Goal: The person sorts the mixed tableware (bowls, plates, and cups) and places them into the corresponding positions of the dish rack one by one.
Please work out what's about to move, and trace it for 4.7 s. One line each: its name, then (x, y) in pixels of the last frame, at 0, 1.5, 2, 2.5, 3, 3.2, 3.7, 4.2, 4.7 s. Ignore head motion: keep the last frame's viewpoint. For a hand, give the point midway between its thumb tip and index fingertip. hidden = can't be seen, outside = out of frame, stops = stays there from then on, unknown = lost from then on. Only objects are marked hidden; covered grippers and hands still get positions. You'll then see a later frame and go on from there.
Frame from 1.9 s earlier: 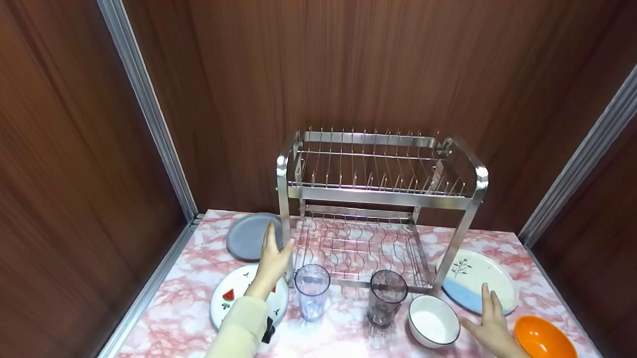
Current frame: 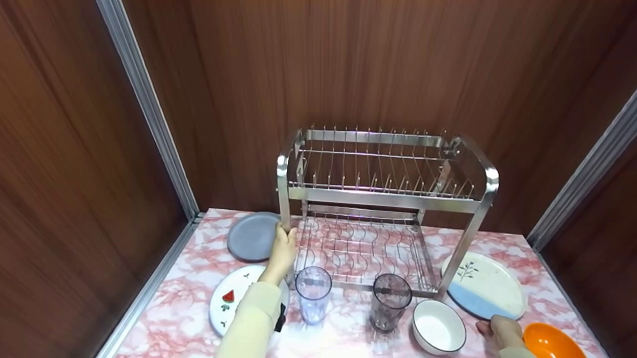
white and blue plate with a leaf sprig: (485, 285) hidden (483, 283) (495, 275) (509, 280) (513, 285) (512, 290) (510, 295) (502, 293)

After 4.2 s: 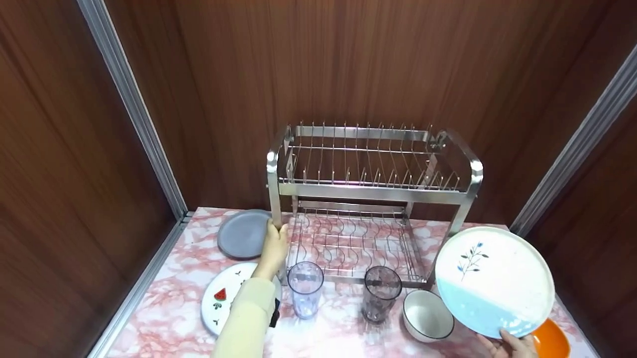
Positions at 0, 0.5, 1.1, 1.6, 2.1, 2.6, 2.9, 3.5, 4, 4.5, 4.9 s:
white and blue plate with a leaf sprig: (495, 282) (487, 280) (480, 272) (480, 272) (477, 266) (473, 260) (471, 258) (470, 251) (470, 238) (463, 222) (460, 206)
right hand: (507, 316) (501, 313) (500, 305) (500, 304) (496, 300) (492, 293) (490, 290) (489, 282) (498, 271) (500, 252) (502, 233)

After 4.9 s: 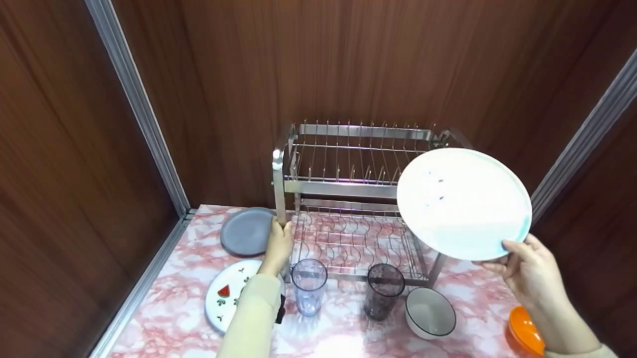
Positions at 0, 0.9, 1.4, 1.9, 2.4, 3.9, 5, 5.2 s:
white and blue plate with a leaf sprig: (464, 204) (460, 163) (464, 147) (475, 135) (484, 124) (451, 130) (447, 134) (448, 135)
right hand: (506, 231) (502, 180) (503, 159) (513, 150) (514, 142) (480, 139) stops

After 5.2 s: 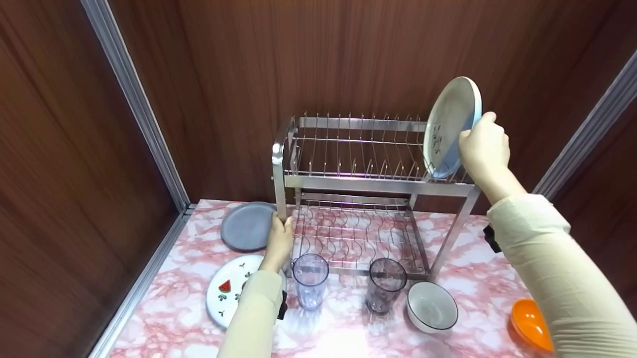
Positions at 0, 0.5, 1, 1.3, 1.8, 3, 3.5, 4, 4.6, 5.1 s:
left hand: (294, 211) (294, 211) (294, 210) (294, 210) (294, 211) (293, 212) (293, 211) (292, 210) (290, 228) (261, 258)
right hand: (484, 126) (487, 128) (483, 130) (482, 131) (484, 132) (497, 182) (462, 211) (453, 218) stops

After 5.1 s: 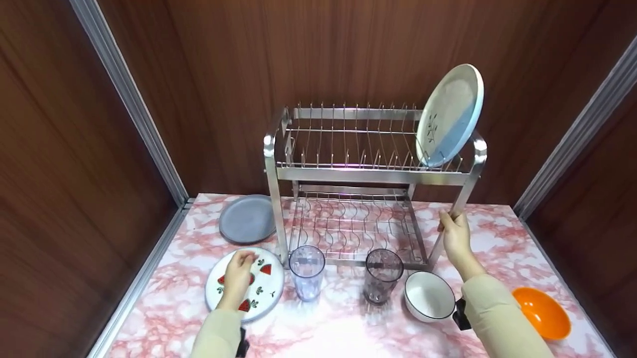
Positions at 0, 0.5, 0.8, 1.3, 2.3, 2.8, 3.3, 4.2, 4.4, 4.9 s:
white plate with watermelon pattern: (246, 283) (246, 283) (246, 283) (243, 286) (243, 284) (239, 288) (243, 281) (253, 263) (269, 264) (314, 270)
left hand: (257, 250) (221, 283) (210, 298) (216, 303) (213, 308) (209, 312) unknown
right hand: (448, 211) (448, 212) (448, 212) (448, 212) (447, 212) (447, 212) (441, 230) (385, 262) (365, 268) (356, 278)

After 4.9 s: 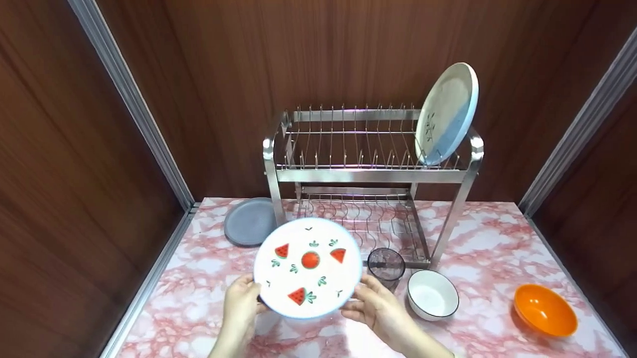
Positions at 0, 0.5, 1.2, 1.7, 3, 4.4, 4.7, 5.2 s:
white plate with watermelon pattern: (308, 267) (346, 268) (388, 252) (404, 238) (419, 189) (401, 141) (405, 132) (411, 119)
left hand: (266, 276) (301, 269) (287, 224) (288, 210) stops
right hand: (356, 277) (386, 285) (429, 278) (443, 262) (459, 209) (452, 144) (455, 135) (460, 121)

